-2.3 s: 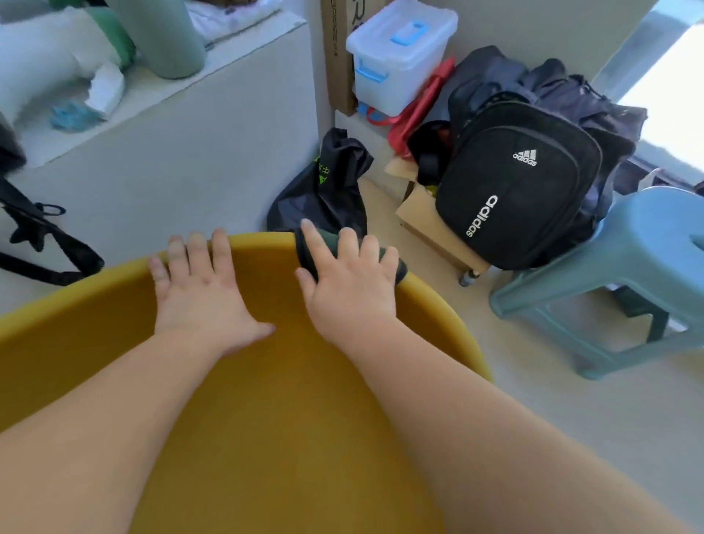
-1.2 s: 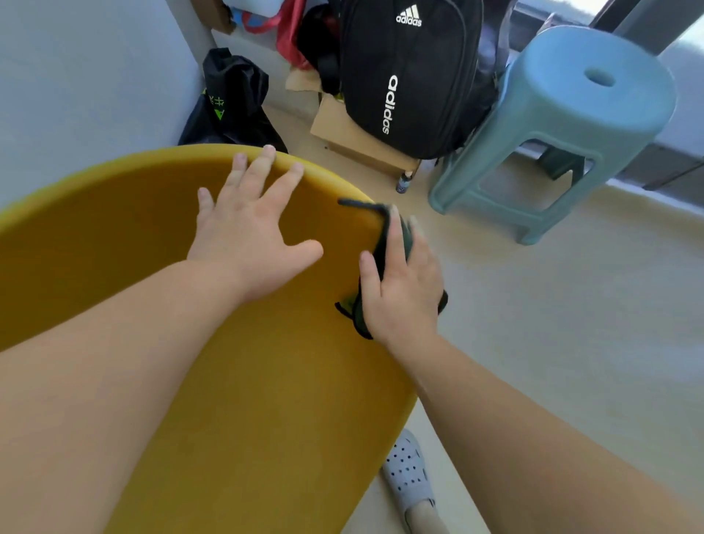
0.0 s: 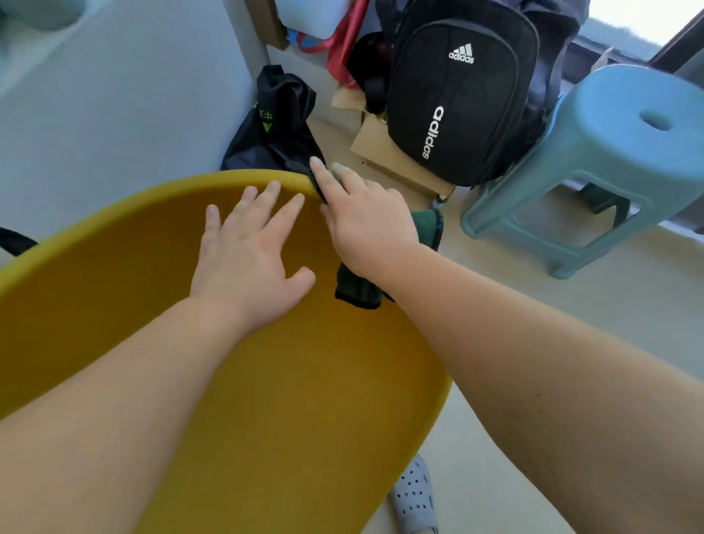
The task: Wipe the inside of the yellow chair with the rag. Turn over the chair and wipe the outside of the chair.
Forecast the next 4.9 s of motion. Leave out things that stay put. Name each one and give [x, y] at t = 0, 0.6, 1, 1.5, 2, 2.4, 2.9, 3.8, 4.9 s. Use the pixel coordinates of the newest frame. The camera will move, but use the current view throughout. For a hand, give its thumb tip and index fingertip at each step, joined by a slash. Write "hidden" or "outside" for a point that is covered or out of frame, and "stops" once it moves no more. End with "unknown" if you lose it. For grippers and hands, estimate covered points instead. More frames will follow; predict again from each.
yellow plastic chair: [264, 380] [264, 380] [264, 380] [248, 371] [261, 353] [267, 346] [308, 346] [267, 410] [230, 455]
green rag: [385, 244] [181, 208] [18, 291] outside outside outside outside outside outside
left hand: [310, 259]/[296, 186] [18, 371]/outside outside outside outside outside outside outside outside
right hand: [323, 199]/[318, 152] [73, 240]/[100, 183] outside outside outside outside outside outside outside

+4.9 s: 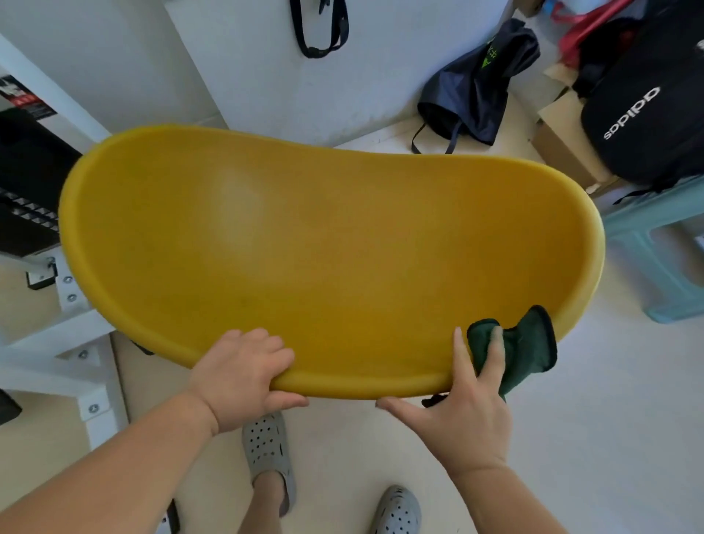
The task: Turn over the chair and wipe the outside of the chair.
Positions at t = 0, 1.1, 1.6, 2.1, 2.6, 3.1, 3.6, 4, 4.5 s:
yellow plastic chair: [330, 264] [307, 145] [317, 135] [422, 98] [511, 109] [541, 166] [580, 176] [620, 183] [589, 176]
green rag: [512, 350] [504, 115] [507, 101] [537, 166] [561, 256] [518, 200] [510, 176] [543, 146] [524, 150]
left hand: [309, 394]/[275, 374] [375, 208]/[353, 196] [385, 187]/[352, 182] [534, 142]/[503, 127] [576, 95]/[534, 84] [543, 112]/[540, 66] [539, 109]/[552, 63] [566, 139]/[559, 100] [558, 85]/[550, 66]
right hand: [380, 392]/[452, 330] [413, 194]/[450, 146] [419, 178]/[450, 125] [538, 180]/[555, 166] [547, 220]/[535, 207] [529, 148]/[534, 144] [522, 129]/[523, 126] [569, 106]/[573, 101] [529, 130]/[540, 117]

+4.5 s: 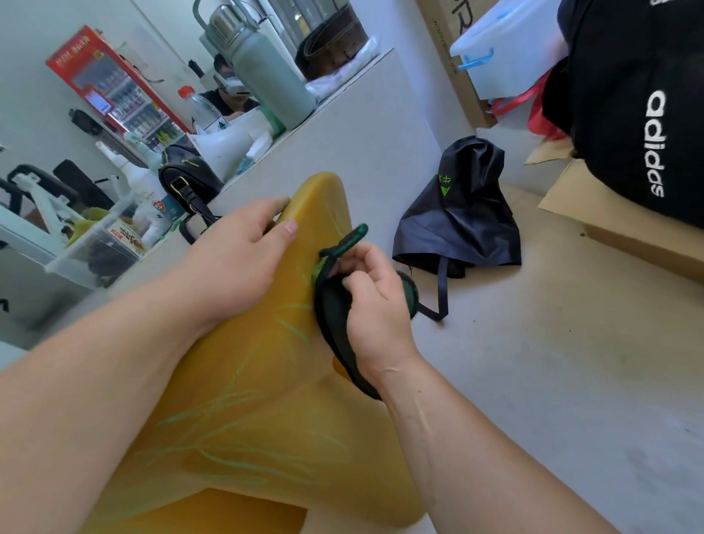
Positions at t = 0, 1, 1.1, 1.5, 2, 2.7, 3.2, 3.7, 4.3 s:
yellow plastic chair: [269, 391] [257, 398] [258, 403] [275, 397] [290, 386] [292, 381] [282, 391] [288, 385] [289, 376]
green rag: [347, 312] [367, 312] [368, 314] [369, 250] [361, 301] [363, 288] [375, 335] [383, 248] [377, 293]
left hand: [291, 215]/[296, 194] [294, 223]/[294, 194] [293, 236]/[301, 204] [283, 264]/[297, 214] [284, 266]/[296, 216] [282, 265]/[294, 212] [280, 258]/[291, 212] [280, 251]/[308, 224] [284, 256]/[302, 210]
right hand: [345, 278]/[328, 258] [318, 273]/[347, 257] [325, 283]/[358, 258] [343, 236]/[368, 216] [354, 277]/[368, 276] [349, 269]/[353, 261] [349, 309]/[356, 290] [307, 230]/[352, 185] [326, 285]/[366, 247]

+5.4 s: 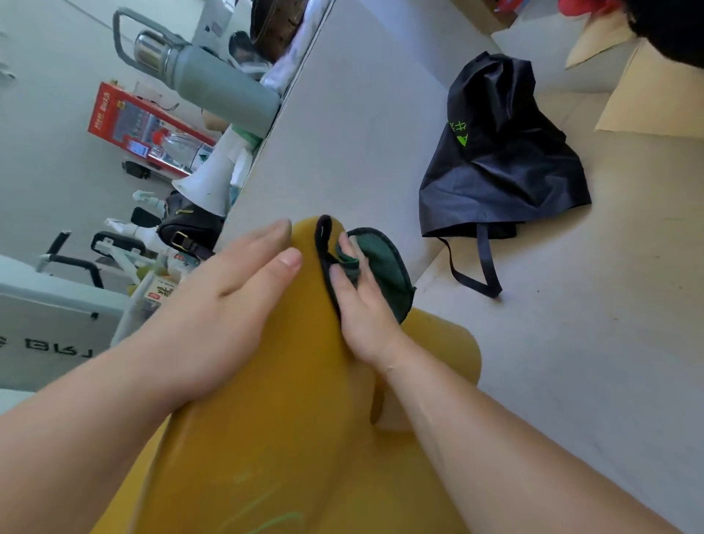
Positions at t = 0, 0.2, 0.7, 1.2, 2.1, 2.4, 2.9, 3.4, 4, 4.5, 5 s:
yellow plastic chair: [303, 407] [295, 382] [306, 390] [281, 401] outside outside outside outside outside outside outside
green rag: [374, 270] [379, 277] [378, 252] [381, 366] [337, 420] [350, 466] [338, 414] [302, 417] [441, 508] [366, 405] [347, 461]
left hand: [285, 240]/[294, 204] [290, 255]/[297, 208] [270, 237]/[295, 224] [273, 232]/[294, 215] outside/[131, 401] outside outside/[121, 485] [83, 461]/[164, 376] outside outside/[139, 437] outside/[140, 425]
right hand: [331, 256]/[342, 226] [354, 257]/[351, 251] [310, 230]/[333, 205] [314, 358]/[358, 312] [205, 416]/[284, 318] [302, 463]/[353, 391] [254, 416]/[302, 330] [185, 424]/[238, 329] [375, 478]/[408, 430] [285, 420]/[335, 335] [246, 446]/[305, 361]

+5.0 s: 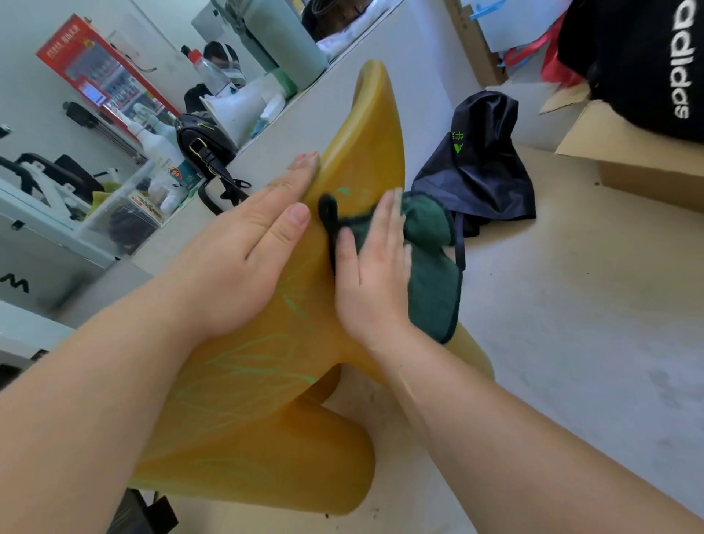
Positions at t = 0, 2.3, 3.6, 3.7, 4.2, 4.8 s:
yellow plastic chair: [303, 325] [304, 316] [271, 356] [275, 351] [306, 323] [309, 331]
green rag: [412, 262] [420, 179] [421, 251] [416, 269] [427, 227] [448, 300]
left hand: [299, 204]/[312, 151] [251, 167]/[292, 150] [211, 308]/[229, 251] [233, 285]/[250, 232] [269, 247]/[288, 198] [281, 227]/[292, 185]
right hand: [345, 229]/[389, 191] [362, 138]/[391, 98] [391, 255]/[397, 190] [403, 262]/[405, 222] [378, 216]/[393, 172] [392, 283]/[439, 248]

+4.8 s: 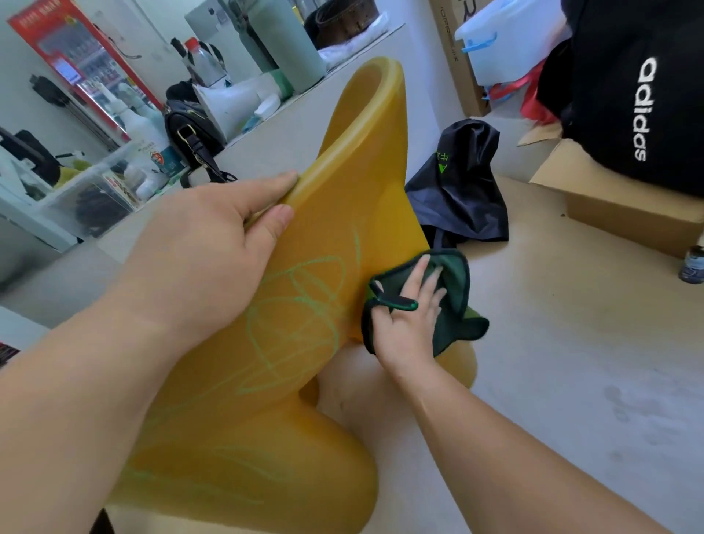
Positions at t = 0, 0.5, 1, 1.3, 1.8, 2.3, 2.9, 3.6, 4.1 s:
yellow plastic chair: [303, 314] [320, 308] [303, 318] [303, 316] [291, 310] [279, 329] [271, 321] [278, 315] [278, 322]
green rag: [431, 303] [429, 278] [396, 278] [399, 246] [338, 360] [359, 242] [397, 236] [336, 344] [334, 361]
left hand: [285, 204]/[299, 165] [334, 144]/[343, 121] [272, 224]/[280, 154] [311, 269]/[308, 164] [275, 226]/[299, 162] [266, 220]/[304, 175] [254, 220]/[292, 175] [255, 223]/[292, 175] [251, 227]/[289, 177]
right hand: [379, 282]/[426, 253] [387, 251]/[401, 226] [393, 240]/[382, 207] [369, 219]/[391, 183] [321, 330]/[366, 296] [302, 187]/[362, 142] [360, 223]/[383, 185] [290, 299]/[350, 275] [334, 305]/[371, 302]

